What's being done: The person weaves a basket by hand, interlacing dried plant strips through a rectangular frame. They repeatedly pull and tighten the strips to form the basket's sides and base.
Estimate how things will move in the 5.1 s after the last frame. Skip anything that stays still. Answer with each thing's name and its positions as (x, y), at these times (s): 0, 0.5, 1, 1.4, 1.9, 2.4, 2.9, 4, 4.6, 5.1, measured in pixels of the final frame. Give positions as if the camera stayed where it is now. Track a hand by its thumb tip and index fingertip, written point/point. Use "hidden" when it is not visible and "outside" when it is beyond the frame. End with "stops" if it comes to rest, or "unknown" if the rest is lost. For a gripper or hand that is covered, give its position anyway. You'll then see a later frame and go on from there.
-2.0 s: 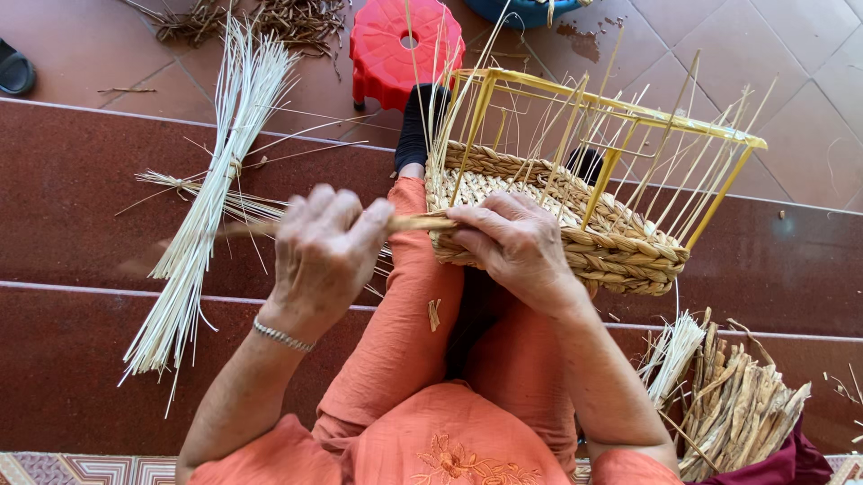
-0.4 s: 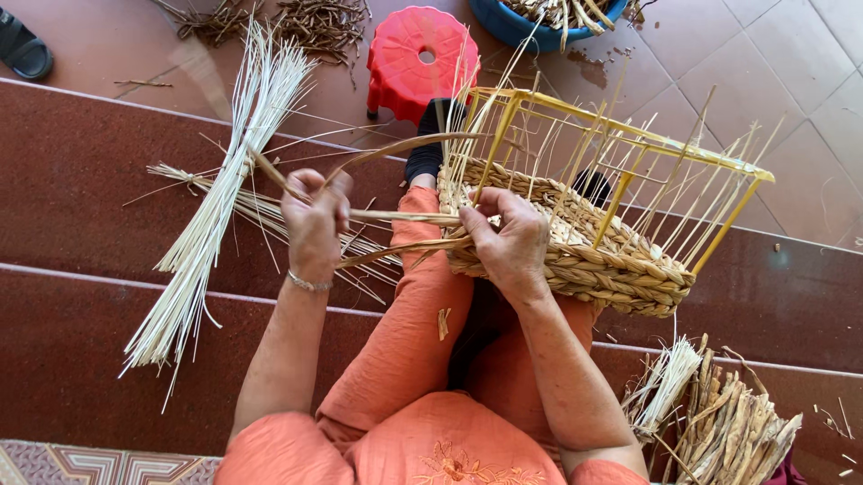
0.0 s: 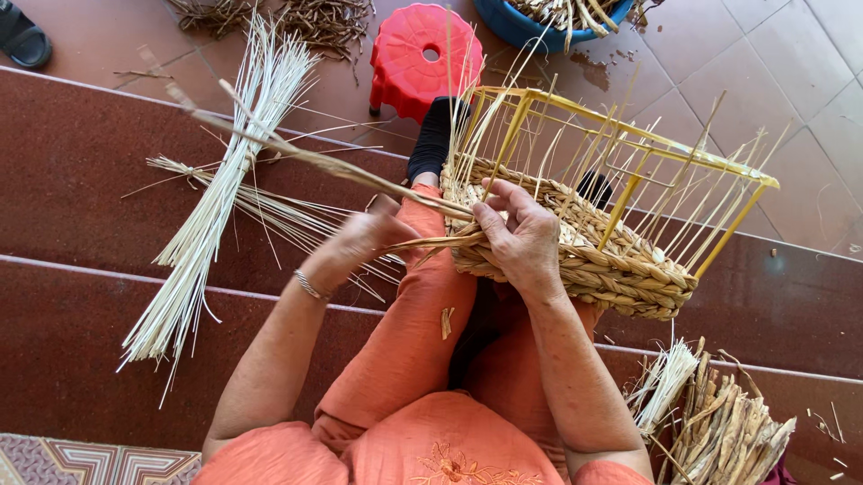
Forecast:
woven basket with yellow rectangular frame: (577, 220) (579, 218) (608, 187) (571, 189) (547, 237) (587, 240) (581, 238) (585, 240) (582, 240) (605, 237)
left hand: (386, 200)/(414, 232) (452, 198)/(450, 191) (409, 222)/(410, 212) (407, 117)/(396, 111) (409, 218)/(398, 165) (608, 319)/(624, 311) (660, 272)/(651, 262) (583, 292)/(585, 282) (569, 263)/(571, 253) (654, 331)/(667, 316)
right hand: (477, 207)/(484, 184) (476, 209)/(479, 193) (577, 164)/(576, 154) (734, 240)/(730, 220) (650, 304)/(666, 285) (646, 293)/(647, 284) (651, 298)/(650, 291) (647, 285)/(652, 278) (747, 424)/(753, 435) (667, 350)/(660, 347)

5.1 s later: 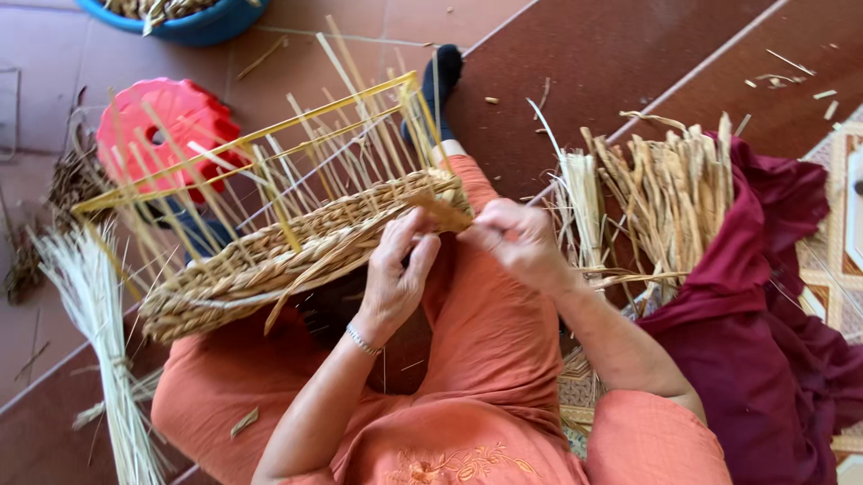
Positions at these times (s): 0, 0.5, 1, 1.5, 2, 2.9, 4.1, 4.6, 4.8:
dried brown plant strip: (445, 213) (155, 301) (446, 198) (426, 187) (320, 258) hidden hidden hidden hidden
left hand: (428, 239)/(430, 212) (18, 269)/(25, 248) (417, 198)/(411, 193) (424, 219)/(419, 203) (387, 236)/(374, 237) (409, 202)/(396, 181) (373, 268)/(364, 243) (340, 238)/(328, 240) (242, 236)/(244, 245)
right hand: (471, 231)/(469, 232) (443, 186)/(441, 174) (443, 197)/(446, 190) (437, 175)/(440, 168) (432, 197)/(418, 185) (433, 195)/(424, 190) (406, 190)/(396, 182) (407, 207)/(405, 199) (410, 201)/(406, 193)

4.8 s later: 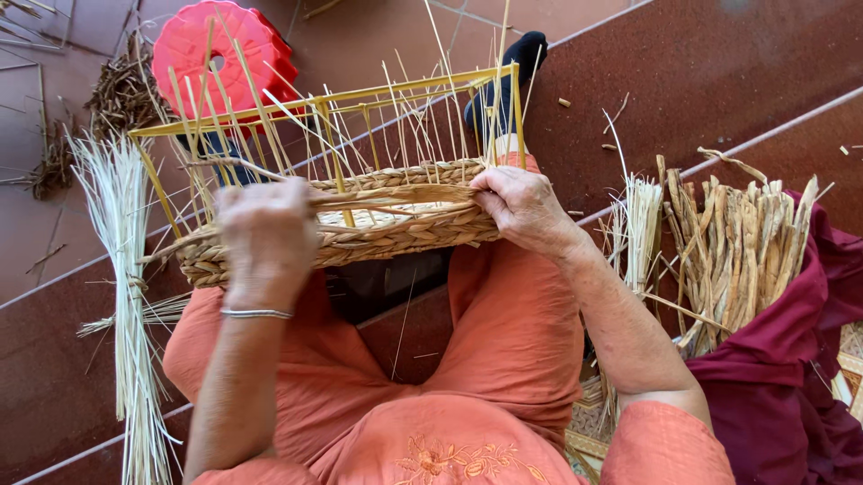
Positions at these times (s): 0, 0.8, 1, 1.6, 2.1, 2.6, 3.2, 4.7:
left hand: (300, 193)/(300, 203) (439, 166)/(440, 163) (404, 211)/(420, 218) (400, 243)/(399, 235) (397, 246)/(393, 239) (437, 205)/(430, 202) (405, 238)/(409, 198) (390, 227)/(395, 204)
right hand: (477, 195)/(476, 186) (479, 203)/(473, 195) (468, 197)/(467, 185) (457, 191)/(464, 189) (454, 209)/(442, 194) (456, 212)/(445, 200) (439, 220)/(438, 214) (429, 210)/(422, 199)

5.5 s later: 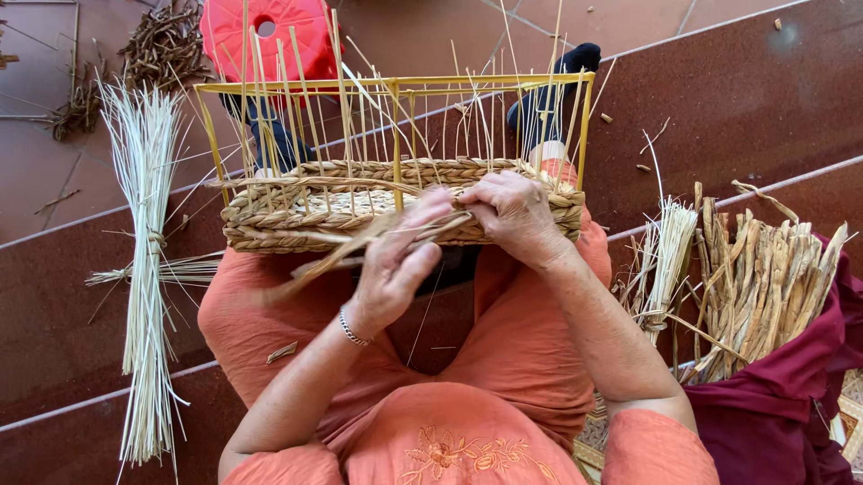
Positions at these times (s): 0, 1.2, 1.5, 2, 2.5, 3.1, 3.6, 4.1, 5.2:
dried brown plant strip: hidden (728, 257) (722, 250) (398, 235) (322, 205) (238, 212) (240, 210) (247, 224) hidden
left hand: (431, 237)/(446, 208) (270, 206)/(259, 204) (268, 199)/(258, 193) (329, 205)/(350, 203) (140, 174)/(140, 167) (457, 212)/(447, 208) (397, 239)/(400, 228) (436, 198)/(434, 189) (374, 219)/(372, 205)
right hand: (471, 200)/(467, 197) (721, 263)/(737, 266) (712, 251)/(718, 254) (460, 267)/(462, 259) (474, 197)/(477, 192) (478, 208)/(481, 204) (475, 185)/(450, 168) (461, 199)/(457, 188) (447, 186)/(454, 168)

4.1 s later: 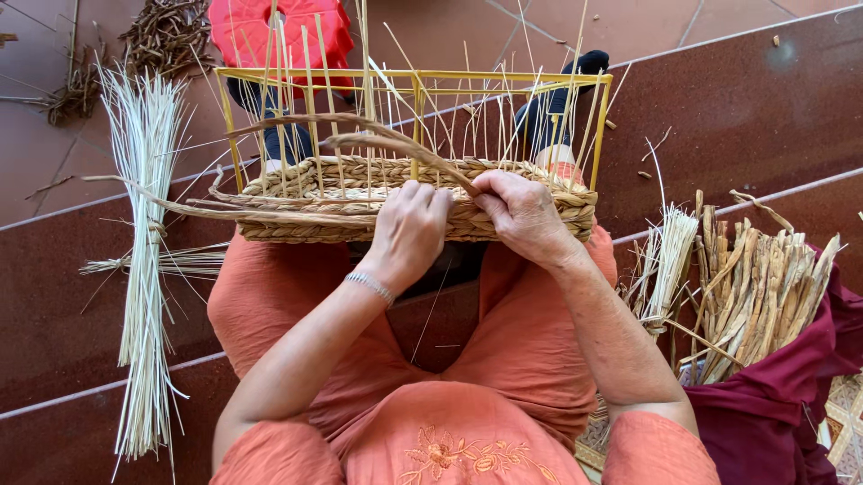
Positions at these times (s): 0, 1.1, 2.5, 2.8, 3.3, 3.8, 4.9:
left hand: (452, 196)/(451, 187) (388, 214)/(387, 201) (423, 197)/(420, 182) (435, 178)/(430, 160) (441, 230)/(443, 221) (395, 233)/(399, 220) (359, 199)/(361, 183)
right hand: (476, 198)/(472, 187) (462, 185)/(470, 167) (456, 203)/(453, 189) (458, 203)/(456, 191) (446, 195)/(445, 190) (437, 181)/(448, 191) (418, 207)/(413, 187)

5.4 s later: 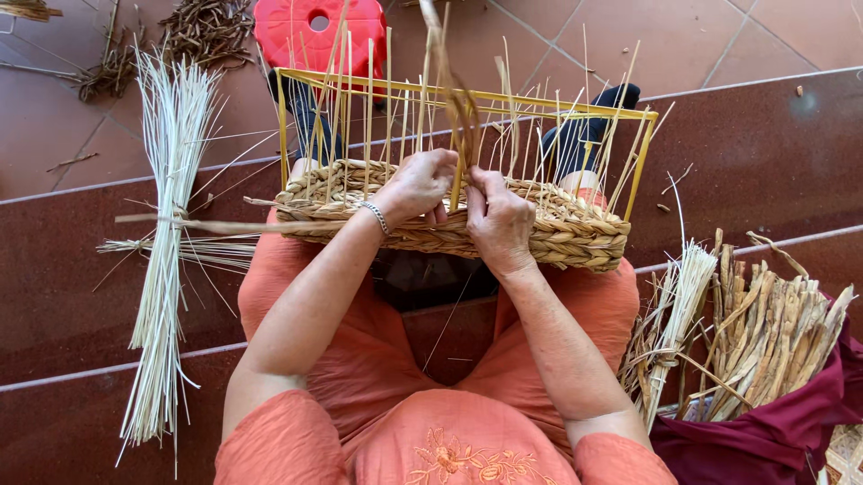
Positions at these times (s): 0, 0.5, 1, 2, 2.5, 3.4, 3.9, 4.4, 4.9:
woven basket with yellow rectangular frame: (456, 186) (457, 186) (458, 187) (460, 186) (464, 190) (493, 192) stops
left hand: (451, 176)/(465, 154) (445, 177)/(448, 170) (422, 232)/(413, 233) (313, 184)/(310, 186) (288, 205)/(301, 200) (365, 269)/(364, 256) (353, 275)/(353, 255) (450, 352)/(455, 336) (460, 213)/(454, 197)
right hand: (464, 173)/(467, 163) (465, 198)/(456, 180) (443, 192)/(460, 181) (617, 228)/(632, 213) (617, 215)/(628, 194) (482, 256)/(478, 236) (479, 235)/(475, 226) (474, 229)/(477, 221) (478, 222)/(475, 211)

